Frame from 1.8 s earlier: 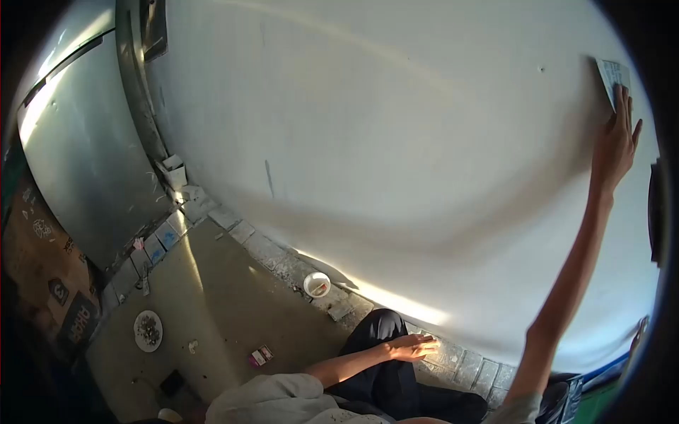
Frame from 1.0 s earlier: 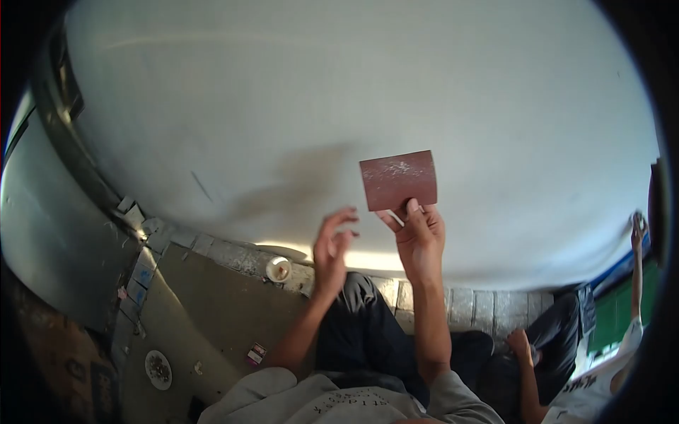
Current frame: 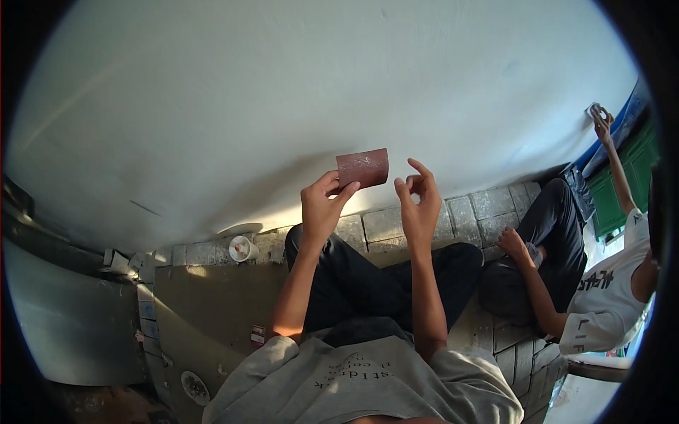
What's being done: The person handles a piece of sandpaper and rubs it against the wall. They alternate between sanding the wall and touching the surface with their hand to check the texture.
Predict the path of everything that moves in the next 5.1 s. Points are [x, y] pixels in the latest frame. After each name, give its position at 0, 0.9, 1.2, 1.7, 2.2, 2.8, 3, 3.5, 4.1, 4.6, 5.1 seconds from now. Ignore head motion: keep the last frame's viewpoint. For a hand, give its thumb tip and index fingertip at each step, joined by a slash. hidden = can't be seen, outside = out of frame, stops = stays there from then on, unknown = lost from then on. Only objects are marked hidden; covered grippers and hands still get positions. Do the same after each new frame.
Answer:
sandpaper sheet, reddish-brown with blue-printed back: [363, 169] [357, 173] [349, 173] [391, 179] [416, 202] [426, 203] [423, 142] outside [175, 31] outside hidden
left hand: [358, 184]/[348, 173] [347, 186]/[337, 175] [344, 185]/[335, 174] [233, 42]/[202, 10] unknown
right hand: [398, 181]/[413, 160] [387, 181]/[397, 170] [389, 184]/[395, 165] [402, 192]/[399, 181] [428, 212]/[428, 214] [437, 213]/[438, 210] [434, 158]/[436, 146] outside [202, 34]/[160, 39] outside unknown

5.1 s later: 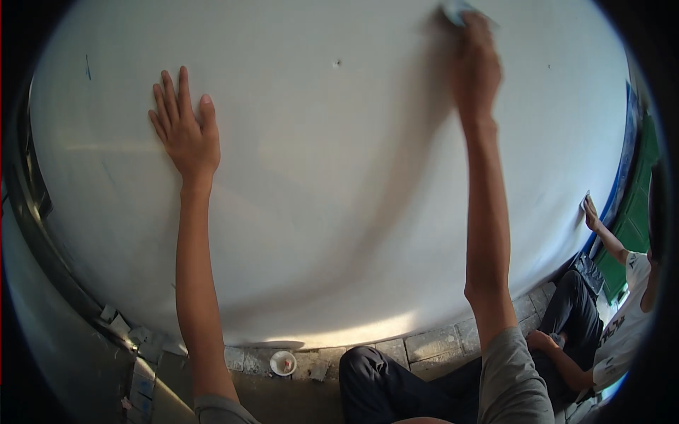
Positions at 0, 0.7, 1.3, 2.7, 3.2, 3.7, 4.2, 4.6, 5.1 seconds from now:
sandpaper sheet, reddish-brown with blue-printed back: [467, 17] [364, 69] [342, 62] [456, 62] outside [427, 0] outside outside outside
left hand: [208, 97]/[186, 69] [226, 102]/[200, 73] [328, 93]/[352, 67] [437, 64]/[457, 53] [367, 8]/outside [432, 17]/[436, 2] outside outside outside
right hand: [469, 36]/[464, 13] [381, 99]/[358, 65] [438, 230]/[432, 208] [460, 348]/[454, 343] [459, 348]/[451, 344] stops

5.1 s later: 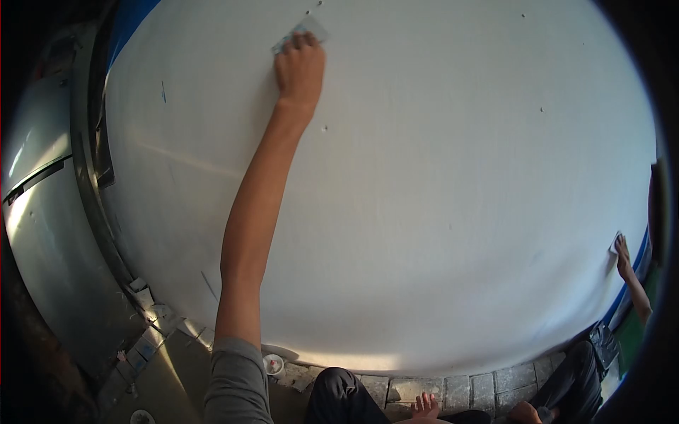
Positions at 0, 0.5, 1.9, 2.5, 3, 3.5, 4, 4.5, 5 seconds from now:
sandpaper sheet, reddish-brown with blue-printed back: [300, 38] [252, 73] [369, 220] [348, 227] [349, 232] [353, 254] [340, 248] [334, 223] [356, 179]
left hand: [304, 50]/[303, 34] [255, 87]/[257, 72] [357, 227]/[378, 217] [342, 241]/[356, 228] [338, 242]/[358, 236] [347, 267]/[365, 260] [333, 259]/[347, 249] [333, 242]/[343, 227] [352, 201]/[363, 179]

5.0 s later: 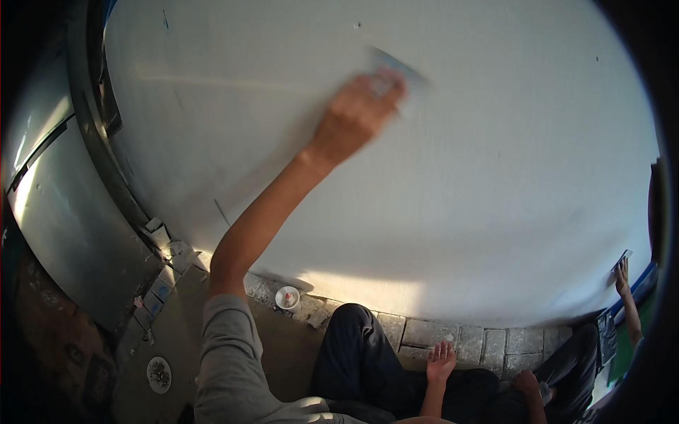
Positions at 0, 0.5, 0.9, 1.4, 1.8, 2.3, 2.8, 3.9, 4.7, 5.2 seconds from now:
sandpaper sheet, reddish-brown with blue-printed back: [395, 81] [359, 53] [304, 16] [364, 34] hidden hidden hidden hidden [402, 62] [414, 60]
left hand: [389, 106]/[404, 81] [352, 72]/[369, 50] [312, 32]/[317, 8] [371, 54]/[376, 33] [341, 14]/outside [309, 28]/[312, 4] [342, 25]/[351, 4] [367, 14]/outside [392, 81]/[427, 62] [396, 82]/[440, 78]

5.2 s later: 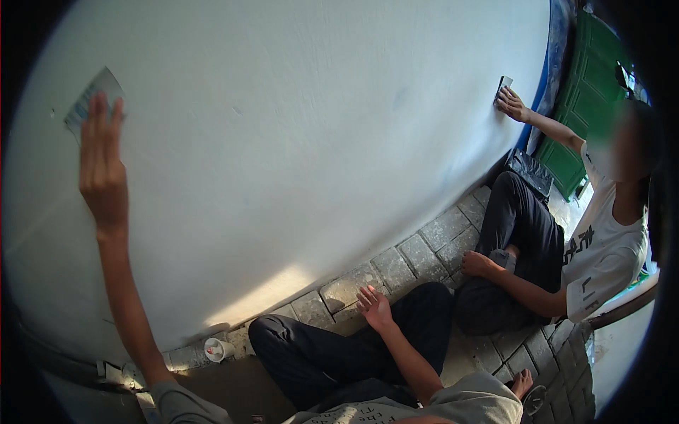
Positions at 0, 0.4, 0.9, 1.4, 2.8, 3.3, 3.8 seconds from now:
sandpaper sheet, reddish-brown with blue-printed back: [94, 104] [81, 111] [84, 124] [89, 121] [87, 122] [81, 125] [73, 127]
left hand: [99, 135]/[121, 98] [82, 141]/[96, 106] [92, 149]/[100, 118] [101, 151]/[107, 116] [104, 144]/[106, 112] [94, 139]/[95, 108] [92, 127]/[91, 94]

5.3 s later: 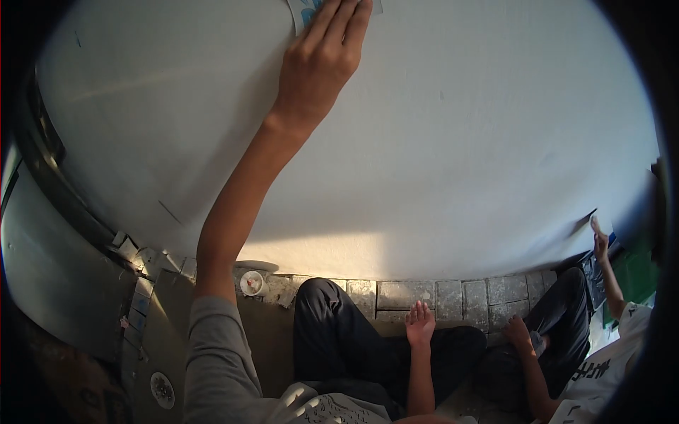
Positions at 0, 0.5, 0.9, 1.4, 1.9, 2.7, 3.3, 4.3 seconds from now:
sandpaper sheet, reddish-brown with blue-printed back: [333, 8] [344, 40] [349, 93] [348, 94] [360, 99] [367, 105] [360, 134] [362, 115]
left hand: [345, 33]/[370, 10] [353, 70]/[376, 50] [355, 119]/[380, 103] [353, 122]/[377, 107] [366, 125]/[390, 112] [373, 132]/[397, 118] [366, 156]/[391, 142] [373, 137]/[394, 124]

